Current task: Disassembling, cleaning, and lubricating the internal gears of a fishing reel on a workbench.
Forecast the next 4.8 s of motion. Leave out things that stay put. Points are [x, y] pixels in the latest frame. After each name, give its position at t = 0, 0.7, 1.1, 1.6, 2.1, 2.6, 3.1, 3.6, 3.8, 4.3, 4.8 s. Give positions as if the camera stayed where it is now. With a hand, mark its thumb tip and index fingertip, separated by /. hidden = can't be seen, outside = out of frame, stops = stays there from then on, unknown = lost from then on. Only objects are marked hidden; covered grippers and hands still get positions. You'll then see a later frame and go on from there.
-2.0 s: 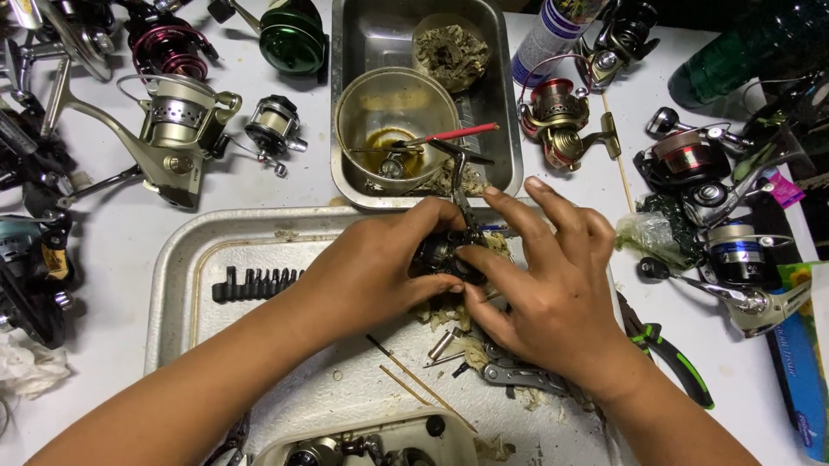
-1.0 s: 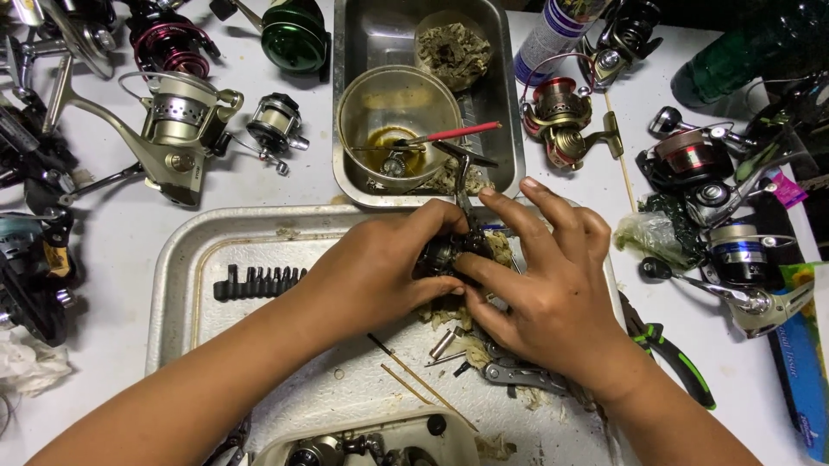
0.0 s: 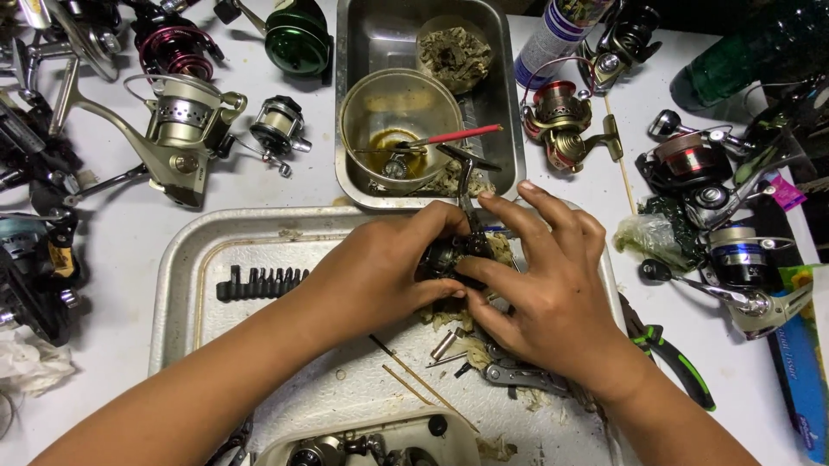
black open fishing reel body: [453, 251] [454, 253] [452, 250] [458, 258] [463, 263] [464, 265] [464, 266] [466, 264] [466, 263] [466, 260] [465, 256]
left hand: [458, 300]/[458, 233] [460, 300]/[458, 237] [458, 292]/[455, 229] [457, 307]/[462, 242] [462, 308]/[470, 245] [461, 308]/[472, 245] [461, 310]/[472, 249] [467, 305]/[470, 252] [461, 300]/[472, 248] stops
right hand: [465, 287]/[463, 266] [467, 288]/[466, 268] [466, 279]/[475, 254] [469, 278]/[475, 276] [477, 268]/[487, 279] [467, 276]/[478, 283] [467, 282]/[481, 281] [476, 265]/[488, 270] [468, 279]/[481, 276] [472, 269]/[488, 275] [475, 263]/[483, 267]

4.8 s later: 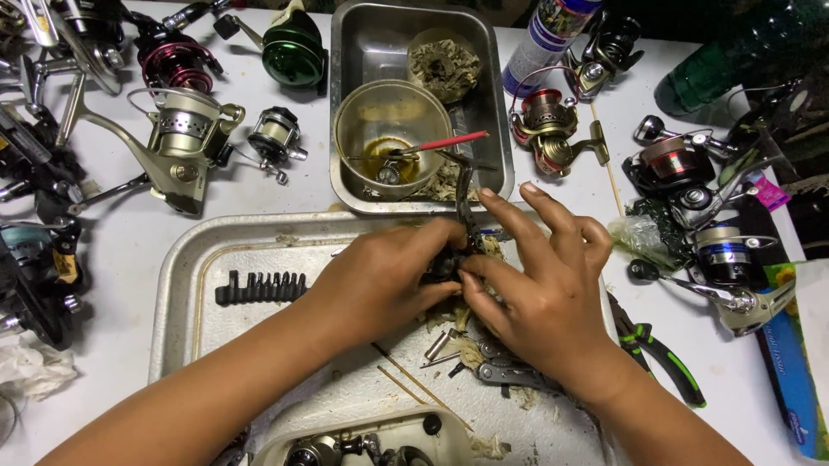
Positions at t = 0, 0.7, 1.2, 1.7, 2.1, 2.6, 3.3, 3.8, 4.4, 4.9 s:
left hand: [452, 294]/[456, 245] [453, 287]/[457, 247] [451, 279]/[453, 243] [448, 279]/[452, 245] [446, 277]/[451, 245] [446, 276]/[447, 246] [445, 278]/[451, 243] [442, 281]/[449, 245] [436, 280]/[448, 244] [435, 280]/[450, 243]
right hand: [464, 263]/[471, 267] [483, 265]/[474, 230] [480, 262]/[471, 234] stops

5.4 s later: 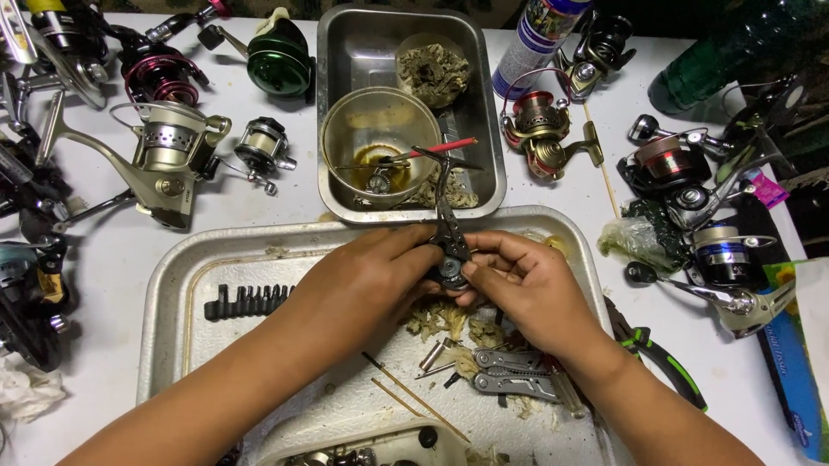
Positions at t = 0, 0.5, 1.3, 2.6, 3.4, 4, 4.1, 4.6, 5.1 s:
black open fishing reel body: [449, 258] [453, 255] [442, 252] [444, 247] [420, 242] [416, 227] [416, 228] [413, 224] [428, 247]
small round gray gear: [449, 268] [454, 263] [446, 262] [449, 255] [426, 248] [418, 234] [419, 235] [416, 230] [431, 253]
left hand: [428, 285]/[438, 254] [441, 289]/[448, 236] [433, 292]/[446, 229] [437, 281]/[441, 237] [452, 285]/[425, 221] [444, 270]/[422, 215] [445, 272]/[420, 214] [441, 272]/[415, 203] [451, 295]/[425, 236]
right hand: [467, 273]/[462, 241] [473, 267]/[468, 238] [453, 269]/[461, 266] [459, 286]/[466, 235] [466, 267]/[468, 224] [511, 315]/[510, 292] [518, 312]/[497, 300] [491, 310]/[491, 298] [544, 264]/[539, 238]

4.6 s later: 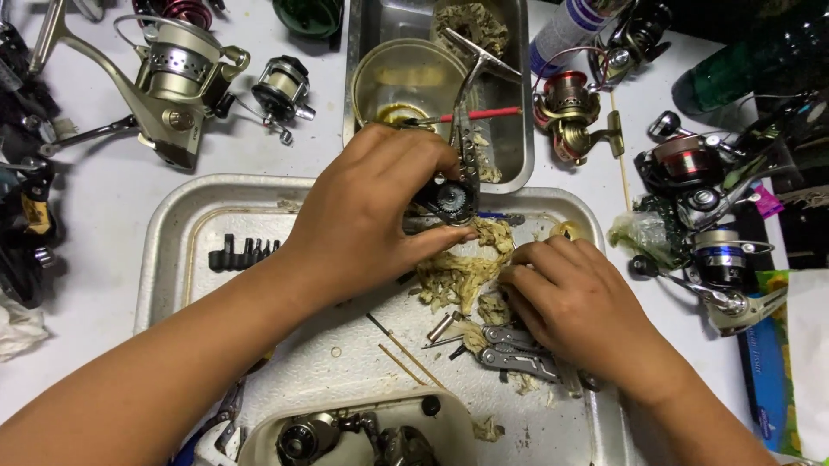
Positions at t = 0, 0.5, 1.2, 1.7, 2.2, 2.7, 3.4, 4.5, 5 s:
black open fishing reel body: [448, 192] [460, 217] [469, 226] [469, 229] [471, 230] [470, 230] [470, 232] [455, 231] [457, 233]
small round gray gear: [451, 198] [462, 224] [466, 239] [464, 239] [467, 238] [467, 240] [471, 239] [457, 242] [458, 245]
thin wooden stick: hidden [577, 239] [539, 243] [538, 239] [543, 240] [545, 242] [540, 224] [514, 237] [515, 252]
left hand: [470, 244]/[454, 169] [476, 269]/[459, 206] [482, 268]/[456, 222] [475, 270]/[456, 223] [480, 269]/[457, 226] [481, 269]/[454, 227] [489, 276]/[459, 225] [426, 261]/[453, 240] [424, 261]/[457, 241]
right hand: [505, 289]/[507, 276] [579, 246]/[575, 219] [536, 247]/[534, 236] [524, 247]/[541, 241] [529, 244]/[547, 246] [529, 250]/[548, 248] [527, 234]/[546, 220] [509, 253]/[511, 246] [500, 263]/[503, 254]

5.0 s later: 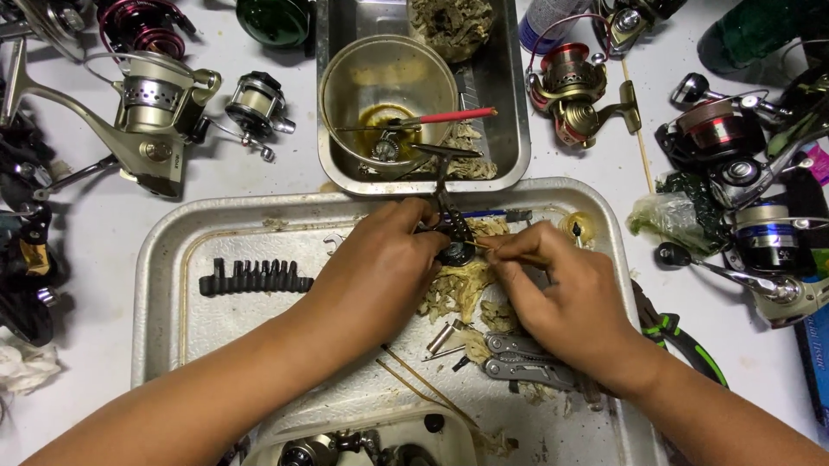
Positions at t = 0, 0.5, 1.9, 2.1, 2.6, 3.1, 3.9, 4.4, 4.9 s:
small round gray gear: [453, 250] [454, 253] hidden hidden hidden [452, 243] [481, 252] [462, 229] [457, 230]
thin wooden stick: [513, 255] [511, 246] [507, 245] [508, 245] [532, 240] [568, 233] [567, 253] [566, 267] [587, 277]
left hand: [418, 270]/[452, 246] [421, 268]/[454, 242] [444, 270]/[452, 251] [450, 266]/[448, 250] [441, 273]/[440, 254] [458, 253]/[453, 249] [481, 274]/[476, 240] [451, 243]/[470, 216] [447, 243]/[464, 215]
right hand: [497, 268]/[499, 258] [501, 260]/[500, 252] [504, 260]/[506, 250] [502, 258]/[507, 254] [517, 251]/[527, 247] [541, 243]/[550, 230] [503, 282]/[509, 273] [539, 264]/[538, 255] [554, 271]/[548, 258]

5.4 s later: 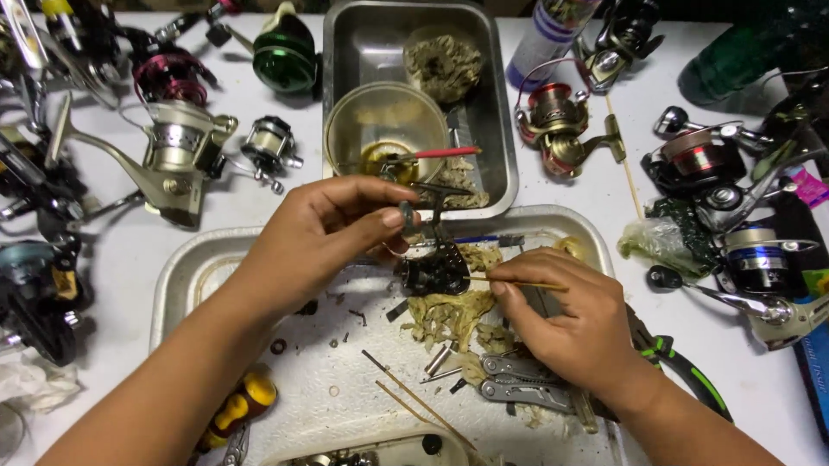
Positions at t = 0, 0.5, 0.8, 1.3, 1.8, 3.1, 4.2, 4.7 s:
small round gray gear: [407, 216] [417, 242] [416, 243] [414, 244] [415, 243] [433, 294] [317, 373] [317, 373]
thin wooden stick: [518, 282] [487, 284] [485, 285] [486, 285] [484, 287] [540, 301] hidden hidden
left hand: [397, 220]/[414, 206] [414, 251]/[433, 237] [417, 256]/[435, 240] [415, 254]/[434, 241] [415, 254]/[435, 238] [425, 310]/[448, 283] [391, 301]/[402, 261] [415, 300]/[428, 262]
right hand: [496, 287]/[489, 278] [474, 286]/[469, 283] [474, 286]/[467, 282] [473, 285]/[468, 282] [467, 287]/[465, 286] [528, 329]/[524, 250] [482, 274]/[476, 263] [476, 287]/[469, 273]

